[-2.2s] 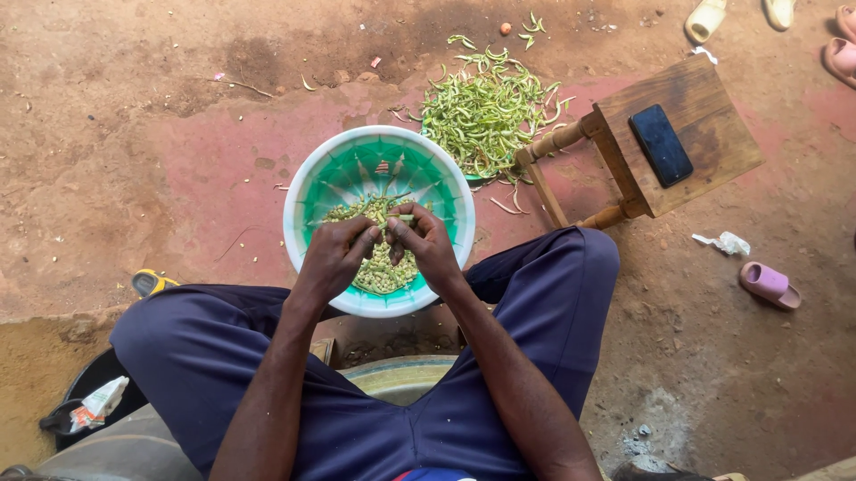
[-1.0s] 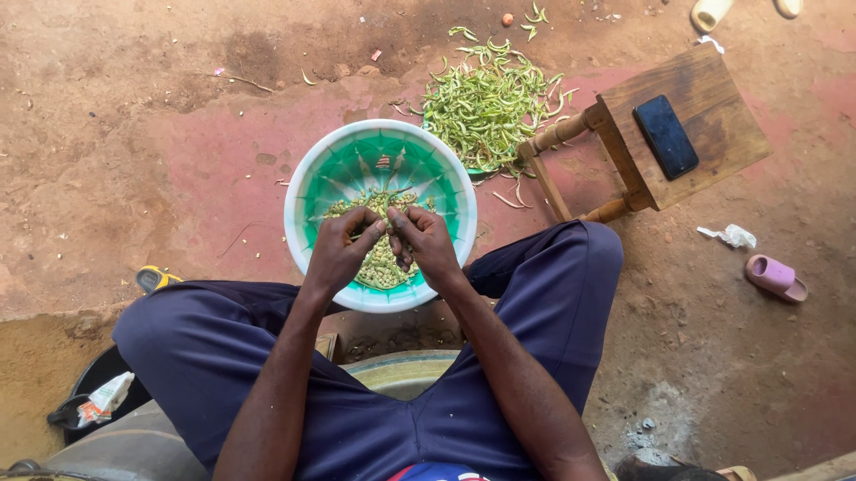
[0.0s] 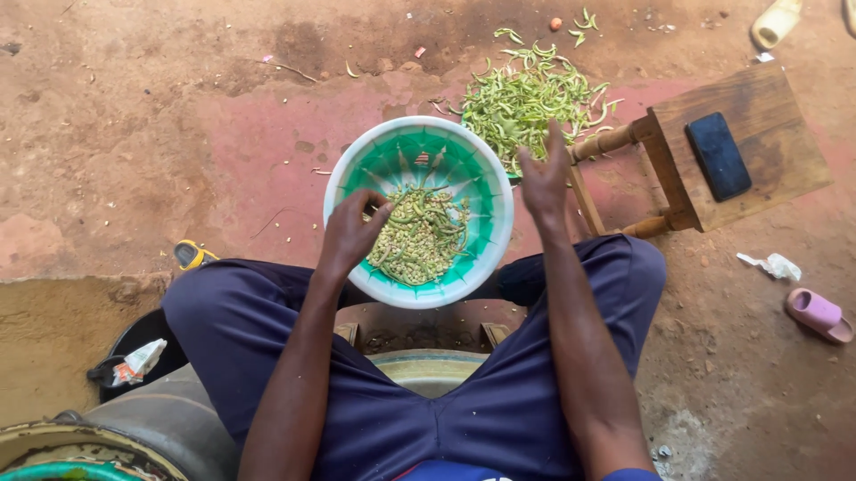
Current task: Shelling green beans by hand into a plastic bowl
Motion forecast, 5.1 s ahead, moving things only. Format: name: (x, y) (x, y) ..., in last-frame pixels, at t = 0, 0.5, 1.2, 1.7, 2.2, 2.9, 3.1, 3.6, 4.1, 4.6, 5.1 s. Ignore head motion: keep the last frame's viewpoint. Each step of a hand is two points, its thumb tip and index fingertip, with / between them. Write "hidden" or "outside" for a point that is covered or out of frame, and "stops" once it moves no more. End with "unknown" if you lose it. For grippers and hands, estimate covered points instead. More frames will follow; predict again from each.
green bean pod: hidden hidden hidden hidden hidden (429, 273) (417, 340) (413, 350) (423, 233) (413, 227) (416, 229)
left hand: (392, 205)/(385, 207) (401, 241)/(392, 226) (408, 245)/(399, 221) (417, 227)/(404, 202) (394, 232)/(395, 215) (387, 242)/(384, 246) (420, 233)/(415, 235) (492, 204)/(489, 192) (388, 217)/(397, 209) (412, 213)/(409, 221) (419, 218)/(416, 228)
right hand: (521, 149)/(551, 123) (412, 247)/(422, 222) (420, 242)/(421, 210) (412, 244)/(414, 205) (423, 249)/(416, 223) (426, 275)/(425, 272) (416, 333)/(415, 325) (411, 346)/(404, 334) (439, 223)/(441, 214) (424, 228)/(412, 224) (420, 231)/(415, 239)

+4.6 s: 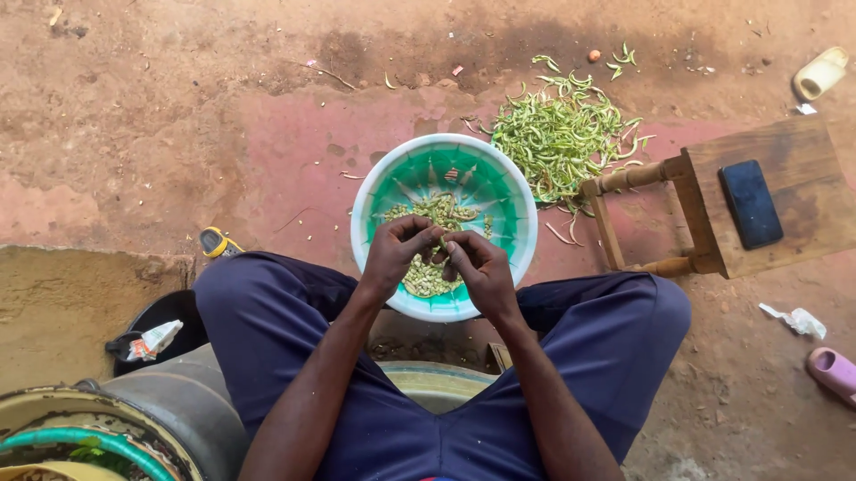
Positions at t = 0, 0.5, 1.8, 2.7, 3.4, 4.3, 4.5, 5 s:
left hand: (440, 228)/(436, 236) (447, 234)/(442, 243) (446, 233)/(438, 241) (445, 234)/(439, 237) (446, 236)/(443, 235) (445, 239)/(440, 237) (447, 245)/(442, 238) (442, 233)/(442, 236)
right hand: (451, 244)/(440, 240) (447, 247)/(441, 254) (444, 245)/(435, 253) (442, 247)/(435, 255) (444, 250)/(437, 261) (447, 248)/(437, 255) (449, 246)/(438, 252) (447, 244)/(443, 249)

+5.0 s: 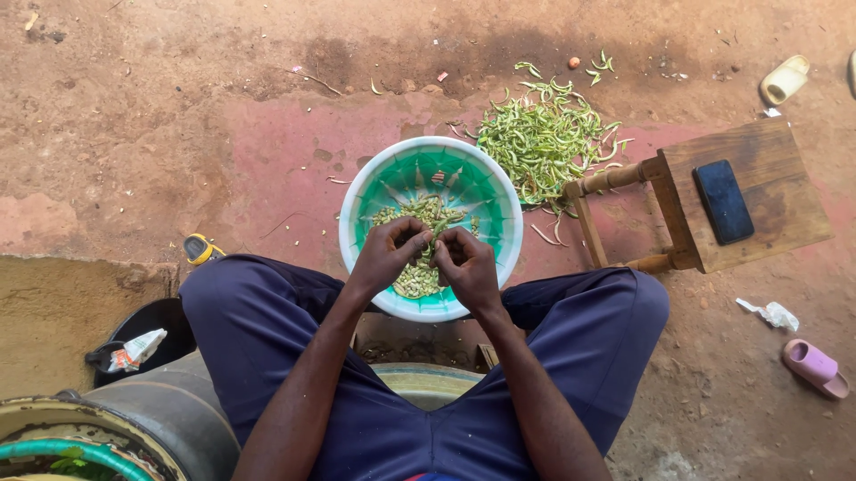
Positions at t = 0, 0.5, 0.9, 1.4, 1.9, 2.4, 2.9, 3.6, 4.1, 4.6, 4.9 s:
green bean pod: (435, 235) (438, 238) (429, 237) (429, 236) (420, 237) (430, 243) (420, 237) (424, 235) (422, 247) (432, 237) (427, 241)
left hand: (431, 232)/(431, 236) (432, 243)/(431, 243) (427, 237)/(425, 245) (425, 232)/(427, 242) (413, 235)/(412, 249) (421, 236)/(424, 246) (427, 243)/(419, 236) (431, 239)/(424, 222) (434, 250)/(431, 220) (427, 236)/(434, 234) (424, 241)/(436, 237)
right hand: (436, 243)/(432, 248) (448, 229)/(453, 214) (429, 246)/(429, 231) (434, 237)/(431, 234) (429, 241)/(427, 240) (442, 241)/(444, 241) (442, 243)/(440, 240) (432, 237)/(430, 229) (423, 247)/(425, 245) (436, 235)/(439, 229) (434, 238)/(434, 233)

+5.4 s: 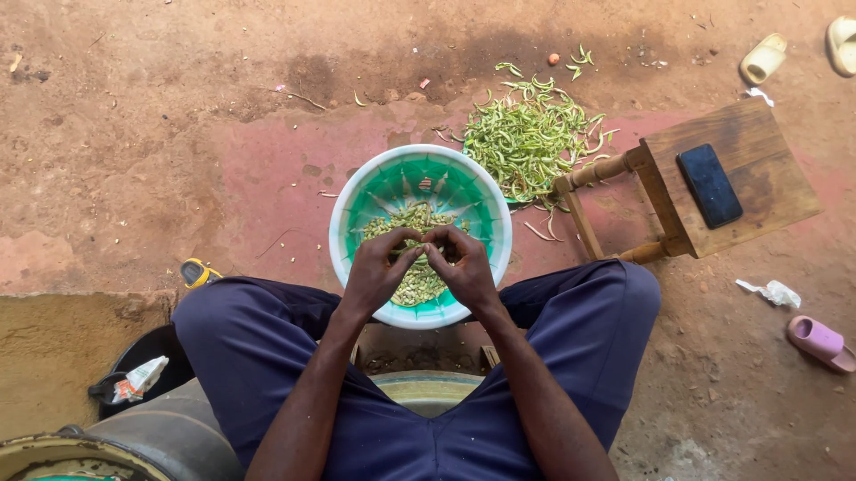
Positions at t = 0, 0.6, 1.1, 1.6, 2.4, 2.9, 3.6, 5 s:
green bean pod: (420, 244) (416, 248) (417, 242) (407, 256) (417, 249) (483, 193) hidden hidden
left hand: (423, 246)/(428, 236) (420, 248)/(418, 254) (413, 237)/(414, 247) (419, 263)/(412, 239) (412, 244)/(413, 256) (396, 238)/(389, 244) (396, 262)/(403, 251) (397, 244)/(389, 224)
right hand: (426, 245)/(424, 242) (421, 246)/(420, 247) (425, 240)/(425, 243) (414, 270)/(413, 267) (418, 258)/(418, 241) (490, 200)/(490, 185) (424, 256)/(422, 237) (423, 258)/(421, 260)

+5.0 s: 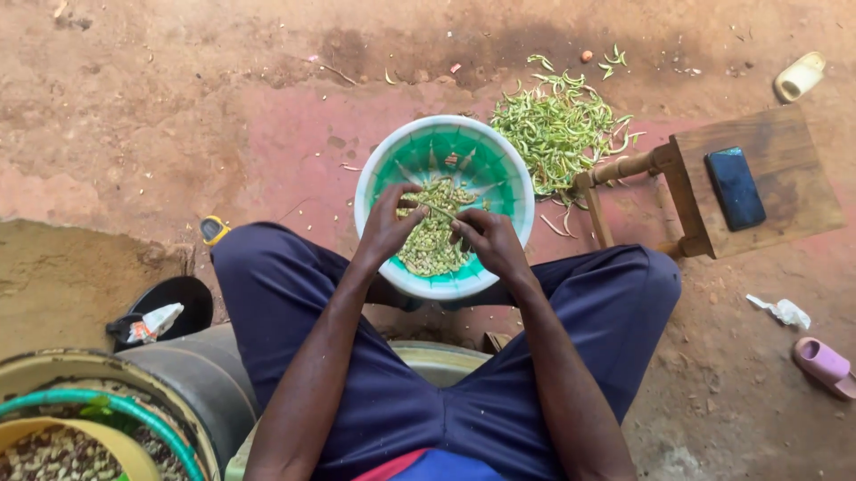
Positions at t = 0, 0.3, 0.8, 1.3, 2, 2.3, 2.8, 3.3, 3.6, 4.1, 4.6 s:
green bean pod: (439, 210) (442, 212) (449, 209) (449, 206) (445, 201) (440, 198) (462, 207) (492, 188) hidden hidden hidden
left hand: (426, 209)/(420, 190) (449, 209)/(450, 205) (450, 205)/(446, 211) (453, 205)/(450, 211) (452, 204)/(453, 203) (447, 202)/(448, 198) (435, 194)/(440, 190) (408, 176)/(406, 167) (422, 196)/(418, 183) (421, 224)/(415, 215) (438, 234)/(421, 228)
right hand: (451, 225)/(448, 227) (454, 225)/(446, 228) (455, 212)/(450, 216) (451, 216)/(448, 219) (460, 212)/(453, 214) (452, 210)/(449, 215) (470, 200)/(468, 197) (500, 186)/(498, 177) (500, 190)/(503, 180) (450, 224)/(461, 203) (433, 243)/(459, 228)

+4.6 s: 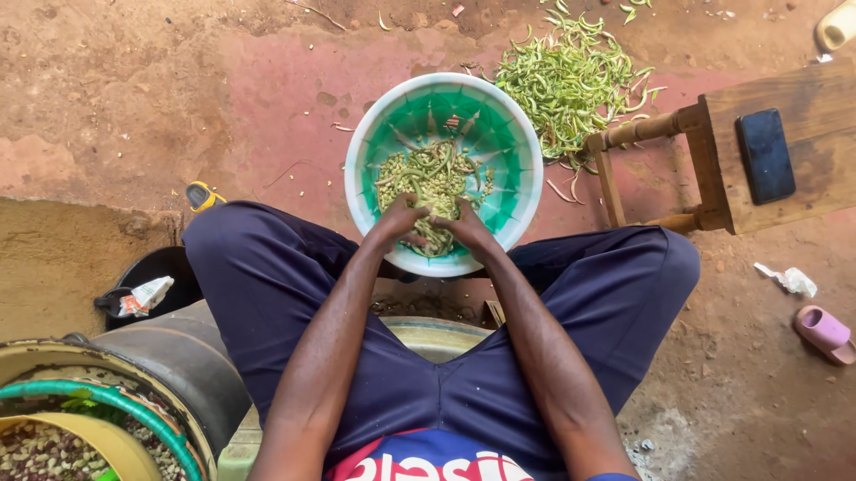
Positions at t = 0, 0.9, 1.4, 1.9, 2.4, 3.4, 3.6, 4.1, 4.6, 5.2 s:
long green bean pod: hidden (434, 190) (436, 179) (440, 186) (442, 187) (446, 177) (450, 171) (453, 174) (447, 183) (447, 184)
left hand: (433, 207)/(415, 199) (425, 187)/(427, 194) (440, 180)/(441, 175) (444, 186)/(442, 189) (446, 192)/(447, 187) (441, 173)/(443, 181) (442, 176)/(446, 184) (451, 189)/(448, 192) (446, 186)/(438, 183) (447, 175)/(445, 177)
right hand: (428, 216)/(456, 198) (439, 194)/(435, 182) (448, 194)/(442, 191) (442, 197)/(436, 204) (448, 199)/(441, 204) (449, 180)/(443, 183) (453, 180)/(447, 183) (458, 181)/(449, 184) (450, 184)/(443, 186) (446, 200)/(438, 193)

